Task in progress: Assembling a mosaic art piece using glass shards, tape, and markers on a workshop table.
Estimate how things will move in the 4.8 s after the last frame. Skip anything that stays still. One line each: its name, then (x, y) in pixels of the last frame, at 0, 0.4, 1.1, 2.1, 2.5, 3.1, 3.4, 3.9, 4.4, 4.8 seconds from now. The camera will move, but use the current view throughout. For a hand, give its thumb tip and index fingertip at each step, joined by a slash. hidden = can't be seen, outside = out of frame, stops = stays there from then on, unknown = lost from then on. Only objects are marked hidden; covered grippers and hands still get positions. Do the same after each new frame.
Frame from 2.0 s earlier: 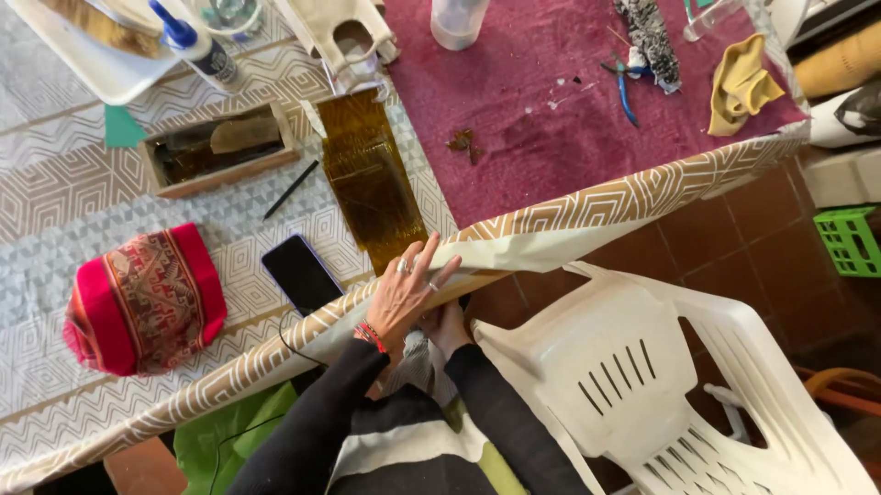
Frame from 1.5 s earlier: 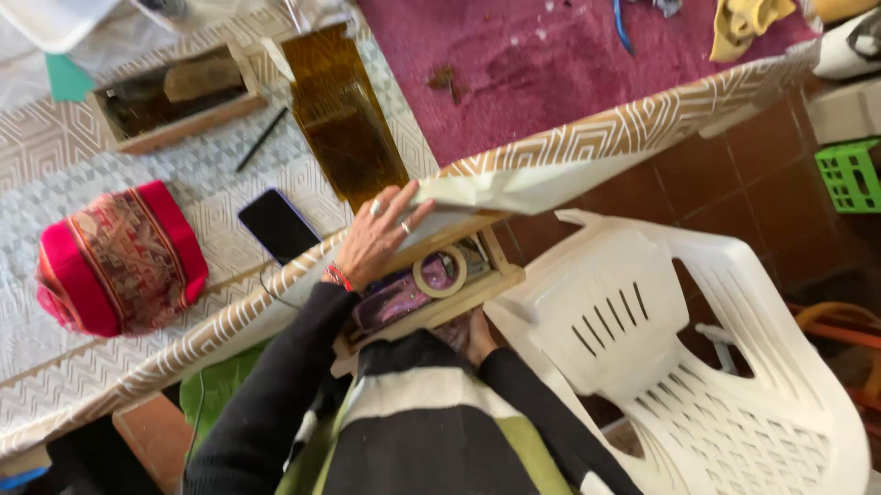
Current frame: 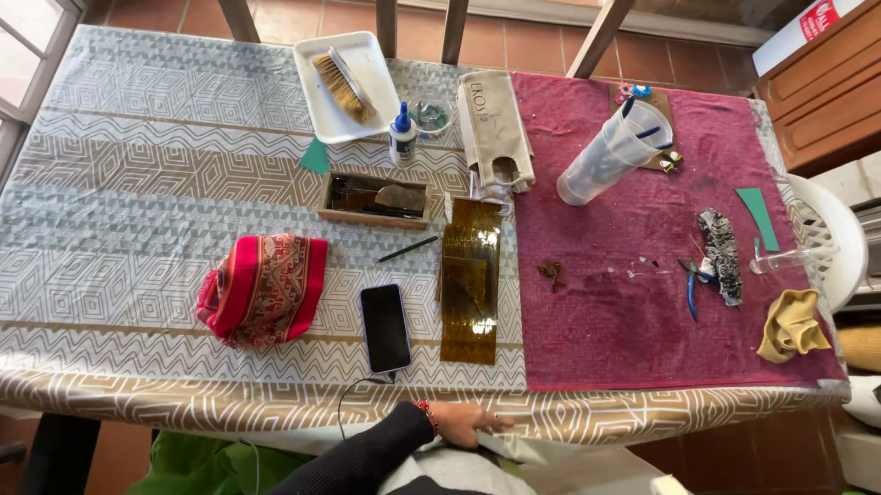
masking tape roll: hidden (568, 400) (622, 334) (616, 304) (583, 308) (546, 321) (519, 344) (536, 346) stops
strip of masking tape: hidden hidden hidden (653, 295) (660, 295) (611, 363) (622, 342) (642, 301) (637, 388) (619, 383)
patterned tablecloth: (262, 206) (344, 273) stops
left hand: (470, 442)/(516, 423) (474, 442)/(481, 413) (649, 381)/(658, 348) (638, 309)/(637, 284) (616, 317)/(619, 315) (590, 344)/(586, 342) (571, 322)/(569, 329) (467, 199)/(468, 200) (426, 153)/(434, 166) (429, 154)/(439, 160)
right hand: (570, 483)/(567, 462) (554, 384)/(554, 361) (666, 344)/(650, 311) (675, 279)/(685, 272) (710, 277)/(716, 278) (615, 343)/(609, 333) (605, 342)/(599, 339) (650, 291)/(658, 275) (635, 371)/(644, 367) (623, 366)/(628, 356)

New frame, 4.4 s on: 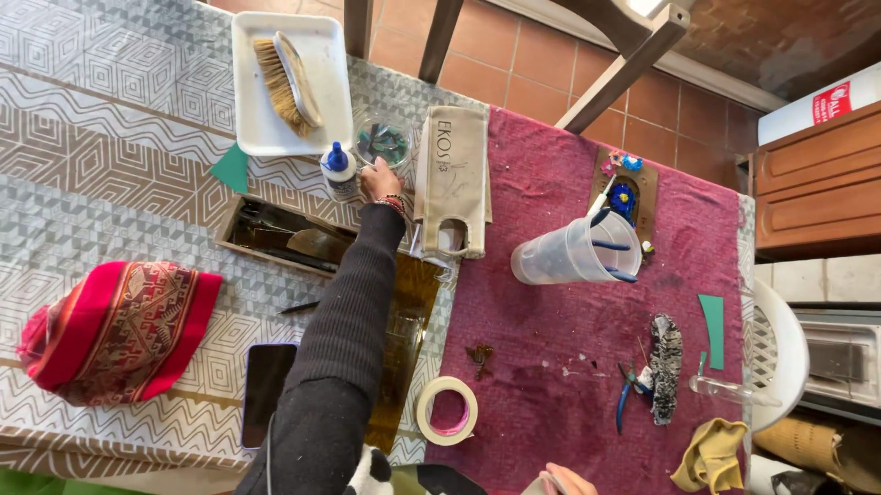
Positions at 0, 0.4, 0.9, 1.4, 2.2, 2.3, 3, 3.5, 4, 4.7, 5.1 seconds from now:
strip of masking tape: (540, 484) (519, 488) (571, 464) (624, 455) (538, 333) (533, 333) (534, 324) (530, 324) (531, 325) (523, 327) (520, 328)
clear round container of glass shards: (383, 144) (381, 134) (496, 220) (559, 341) (540, 319) stops
left hand: (378, 151)/(386, 167) (381, 153)/(393, 161) (430, 217)/(432, 226) (528, 309)/(532, 303) (510, 336)/(505, 332) (507, 335)/(502, 335) (515, 330)/(508, 329) (511, 329)/(502, 330) (511, 330)/(503, 331) (506, 333)/(496, 331) (489, 322)/(492, 331)
right hand: (544, 461)/(553, 464) (530, 466)/(537, 461) (579, 479)/(607, 462) (623, 463)/(663, 452) (544, 339)/(561, 328) (538, 337)/(556, 324) (560, 321)/(566, 312) (552, 319)/(563, 311) (549, 320)/(563, 312) (556, 316)/(551, 316) (557, 316)/(553, 321)

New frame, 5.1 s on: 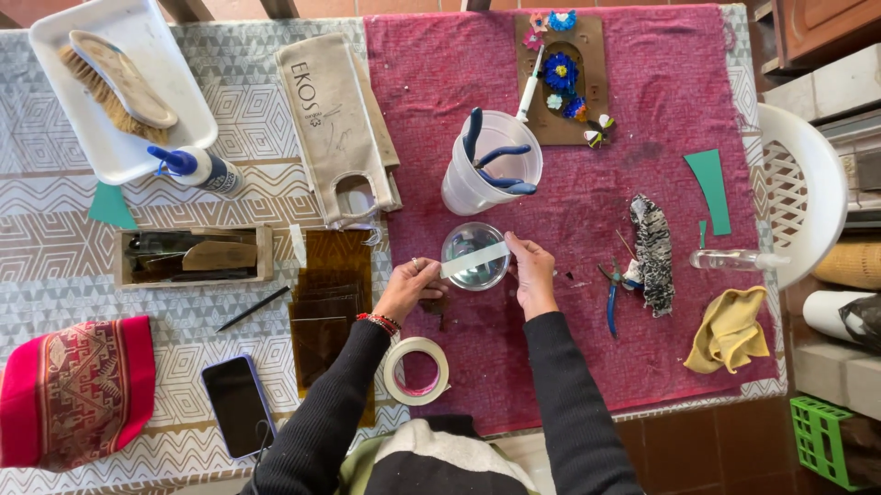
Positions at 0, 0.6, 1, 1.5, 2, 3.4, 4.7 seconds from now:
beige EKOS canvas bag: (337, 128) (337, 128) (337, 128) (337, 128) (322, 104) (286, 81) (320, 121)
left hand: (435, 264)/(444, 271) (439, 256)/(432, 261) (445, 256)/(437, 257) (431, 242)/(425, 234) (326, 125)/(332, 121) (284, 45)/(288, 34) (316, 143)/(329, 126)
right hand: (508, 235)/(507, 242) (488, 266)/(487, 251) (458, 289)/(463, 256) (449, 298)/(453, 258) (422, 284)/(431, 251) (311, 125)/(306, 114) (428, 246)/(432, 234)

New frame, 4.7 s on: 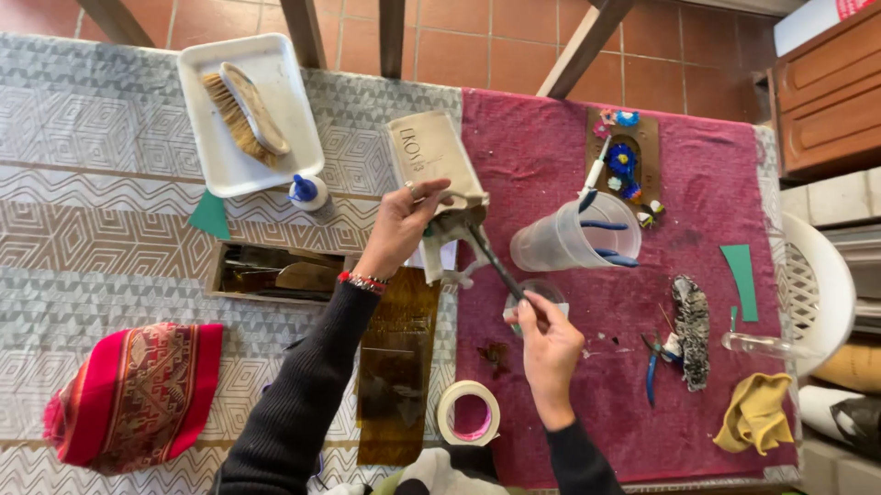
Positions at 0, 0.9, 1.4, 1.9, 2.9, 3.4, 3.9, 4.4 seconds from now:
beige EKOS canvas bag: (438, 179) (441, 201) stops
black marker pen: (496, 261) (574, 389) (558, 414) (538, 380) (506, 360) (499, 355) (466, 329) (423, 322)
black and white knitted rag: (691, 331) (691, 331) (691, 331) (691, 331) (759, 410) (636, 394) stops
yellow cloth: (756, 412) (756, 412) (756, 412) (756, 412) (756, 412) (807, 435) outside (725, 396)
left hand: (437, 198)/(448, 184) (582, 397)/(592, 398) (563, 436)/(572, 434) (547, 399)/(549, 400) (533, 374)/(528, 375) (529, 370)/(518, 363) (500, 339)/(486, 328) (460, 326)/(441, 321)
right hand: (525, 302)/(526, 290) (585, 438)/(579, 419) (555, 448)/(538, 429) (652, 378)/(662, 367) (788, 463)/(801, 450) (866, 459)/outside outside (657, 382)/(667, 364)

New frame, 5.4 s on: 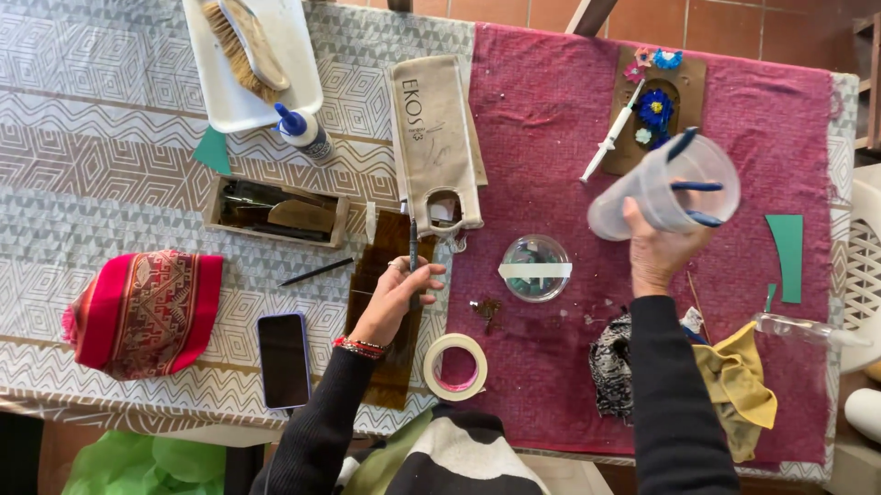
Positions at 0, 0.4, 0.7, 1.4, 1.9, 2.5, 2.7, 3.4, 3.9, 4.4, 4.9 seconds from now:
masking tape roll: (454, 366) (454, 366) (454, 366) (454, 358) (563, 386) (555, 389) stops
beige EKOS canvas bag: (435, 140) (435, 140) (435, 140) (435, 140) (435, 140) (435, 140) (435, 140) (439, 110) (444, 176) (448, 195) (442, 184)
black marker pen: (413, 258) (438, 268) (430, 268) (389, 275) (317, 263) (498, 340) (508, 336) (495, 319) (523, 253) (503, 254) (500, 241)
tall translucent cup holding pliers: (665, 190) (748, 228) (746, 222) (730, 226) stops
left hand: (424, 272)/(423, 263) (429, 259)/(449, 265) (430, 270)/(441, 264) (394, 275)/(392, 275) (329, 261)/(329, 248) (484, 322)/(491, 304) (432, 237)/(440, 202) (458, 141)/(455, 138) (443, 162)/(457, 163) (429, 148)/(443, 145) (413, 126)/(417, 121)
right hand: (632, 201)/(692, 187) (718, 226)/(810, 237) (701, 227)/(794, 227) (470, 370)/(484, 350) (575, 394)/(588, 377) (492, 359)/(483, 352) (499, 360)/(491, 357) (488, 338)/(486, 343) (486, 264)/(497, 266) (462, 269)/(484, 276) (461, 252)/(479, 262)

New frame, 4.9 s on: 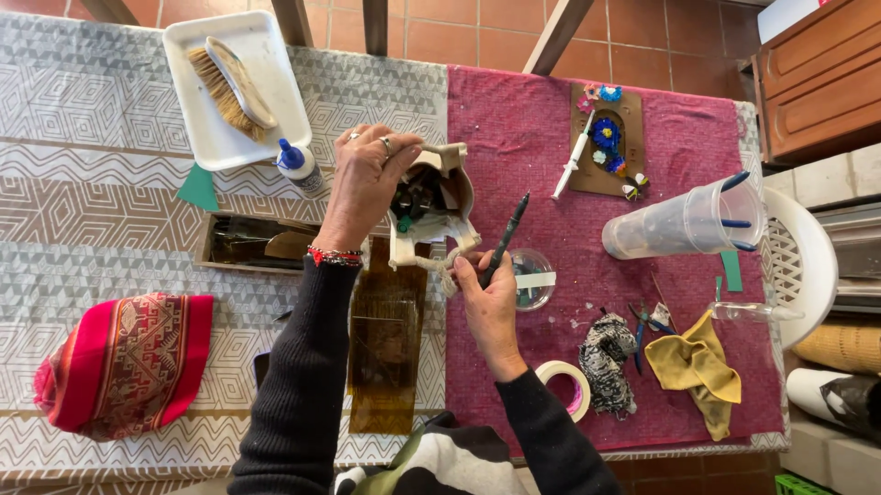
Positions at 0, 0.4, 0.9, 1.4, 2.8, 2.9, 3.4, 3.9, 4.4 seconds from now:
beige EKOS canvas bag: (431, 203) (435, 216) (457, 217) (524, 199) (391, 150) (393, 151) (381, 157) stops
black marker pen: (505, 241) (502, 236) (510, 238) (613, 257) (551, 166) (545, 181) (534, 167) (520, 149) (520, 149)
left hand: (417, 148)/(417, 145) (428, 179)/(426, 172) (403, 193)/(435, 197) (436, 156)/(467, 156) (348, 121)/(302, 131) (345, 127)/(298, 140) (455, 199)/(450, 173) (443, 170)/(434, 162) (431, 170)/(433, 147)
right hand: (463, 260)/(479, 268) (466, 261)/(479, 272) (485, 269)/(502, 276) (582, 284)/(599, 295) (530, 206)/(539, 205) (535, 217)/(542, 225) (505, 220)/(518, 203) (423, 218)/(435, 170) (455, 205)/(461, 156)

